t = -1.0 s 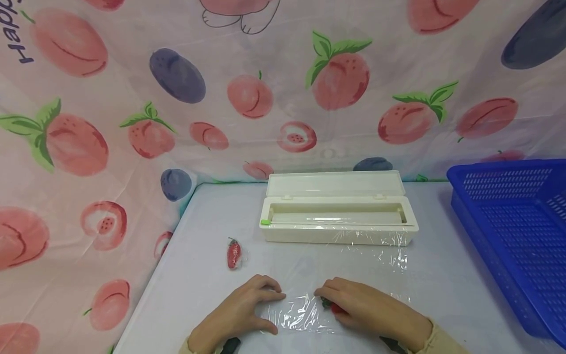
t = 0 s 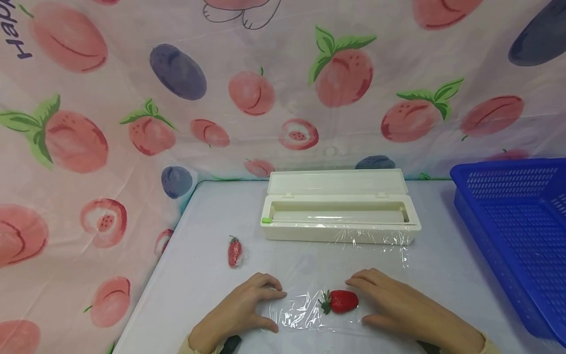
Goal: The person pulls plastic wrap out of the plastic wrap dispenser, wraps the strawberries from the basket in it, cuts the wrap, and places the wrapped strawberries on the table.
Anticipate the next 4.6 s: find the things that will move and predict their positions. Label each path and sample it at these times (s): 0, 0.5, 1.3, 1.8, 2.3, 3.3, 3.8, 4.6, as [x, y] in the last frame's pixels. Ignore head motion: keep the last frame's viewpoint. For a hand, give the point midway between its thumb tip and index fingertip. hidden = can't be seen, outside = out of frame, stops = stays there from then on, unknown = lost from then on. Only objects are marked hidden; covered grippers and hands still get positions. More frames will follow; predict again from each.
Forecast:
left hand: [285, 312] [285, 312] [276, 331] [275, 334] [274, 333] [278, 302] [273, 297] [272, 282]
right hand: [354, 303] [378, 315] [394, 328] [403, 337] [406, 338] [395, 311] [399, 307] [402, 286]

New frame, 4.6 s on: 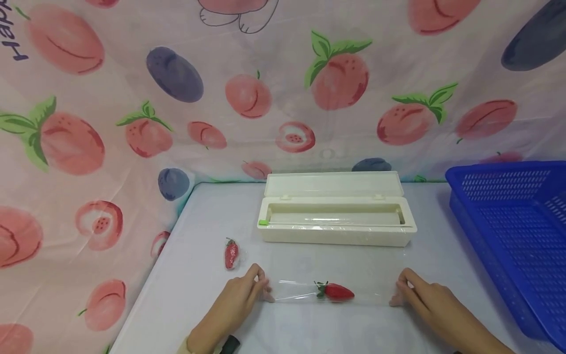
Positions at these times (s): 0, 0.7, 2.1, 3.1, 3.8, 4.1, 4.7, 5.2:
red strawberry with green leaves: [337, 292] [337, 288] [336, 279] stops
clear plastic wrap sheet: [332, 278] [331, 275] [331, 268] stops
left hand: [269, 284] [271, 273] [272, 266] [270, 265] [269, 264] [271, 264] [273, 266] [275, 268]
right hand: [398, 288] [395, 277] [392, 271] [393, 270] [392, 271] [390, 269] [388, 269] [385, 271]

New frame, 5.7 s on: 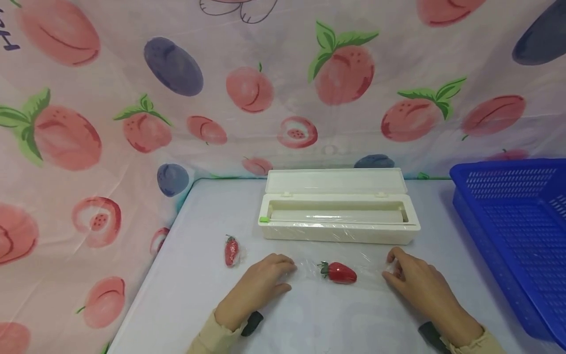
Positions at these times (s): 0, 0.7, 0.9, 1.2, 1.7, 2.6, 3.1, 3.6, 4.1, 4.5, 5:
red strawberry with green leaves: [341, 273] [339, 273] [339, 273] [339, 273] [338, 269] [337, 271] [337, 266] [336, 258] [335, 251] stops
clear plastic wrap sheet: [336, 263] [336, 262] [336, 262] [336, 262] [335, 260] [334, 260] [334, 257] [334, 252] [333, 249] stops
left hand: [294, 278] [287, 278] [287, 279] [287, 279] [287, 278] [285, 272] [282, 267] [282, 256] [282, 249] stops
right hand: [386, 270] [387, 271] [388, 271] [386, 272] [382, 277] [385, 272] [392, 268] [389, 255] [387, 247] [390, 247] [393, 244]

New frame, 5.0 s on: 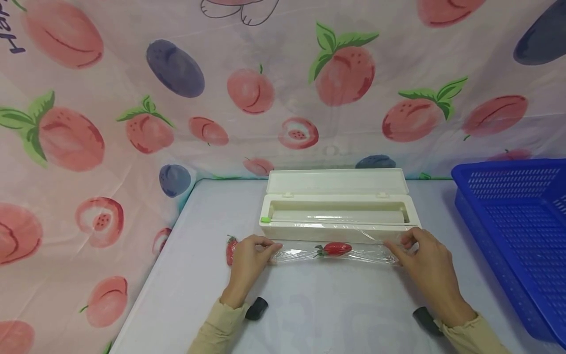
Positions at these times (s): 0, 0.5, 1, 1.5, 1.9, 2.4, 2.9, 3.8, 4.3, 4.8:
clear plastic wrap sheet: [335, 247] [335, 246] [335, 246] [336, 246] [337, 246] [336, 246] [335, 244] [354, 243] stops
left hand: [280, 246] [280, 248] [280, 248] [280, 248] [280, 248] [279, 249] [276, 248] [267, 222] [275, 219] [275, 217]
right hand: [394, 244] [395, 243] [396, 244] [397, 245] [399, 245] [399, 243] [400, 240] [367, 227] [320, 226] [286, 226]

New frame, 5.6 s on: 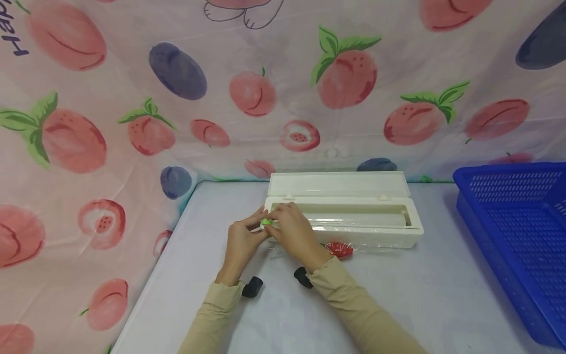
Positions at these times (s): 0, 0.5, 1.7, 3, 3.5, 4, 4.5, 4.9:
green sliding cutter tab: [267, 222] [268, 222] [271, 223] [291, 223] [311, 223] [327, 223] [338, 224] [358, 224]
right hand: [268, 223] [271, 223] [275, 222] [294, 223] [315, 224] [330, 225] [341, 225] [360, 226]

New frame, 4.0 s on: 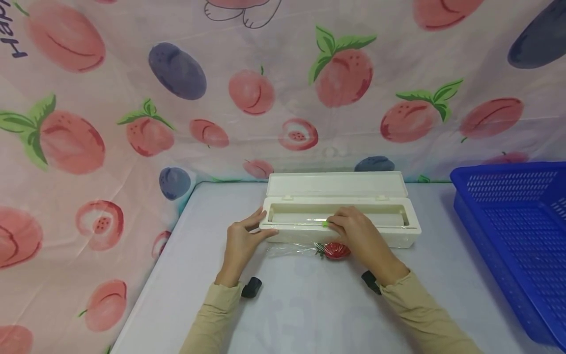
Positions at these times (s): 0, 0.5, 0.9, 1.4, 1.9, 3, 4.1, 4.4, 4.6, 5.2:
green sliding cutter tab: [325, 223] [336, 224] [356, 224] [375, 226] [390, 226] [407, 226] [413, 227] stops
right hand: [329, 225] [340, 225] [358, 226] [377, 227] [394, 227] [412, 227] [368, 234] [347, 245] [338, 249] [336, 251]

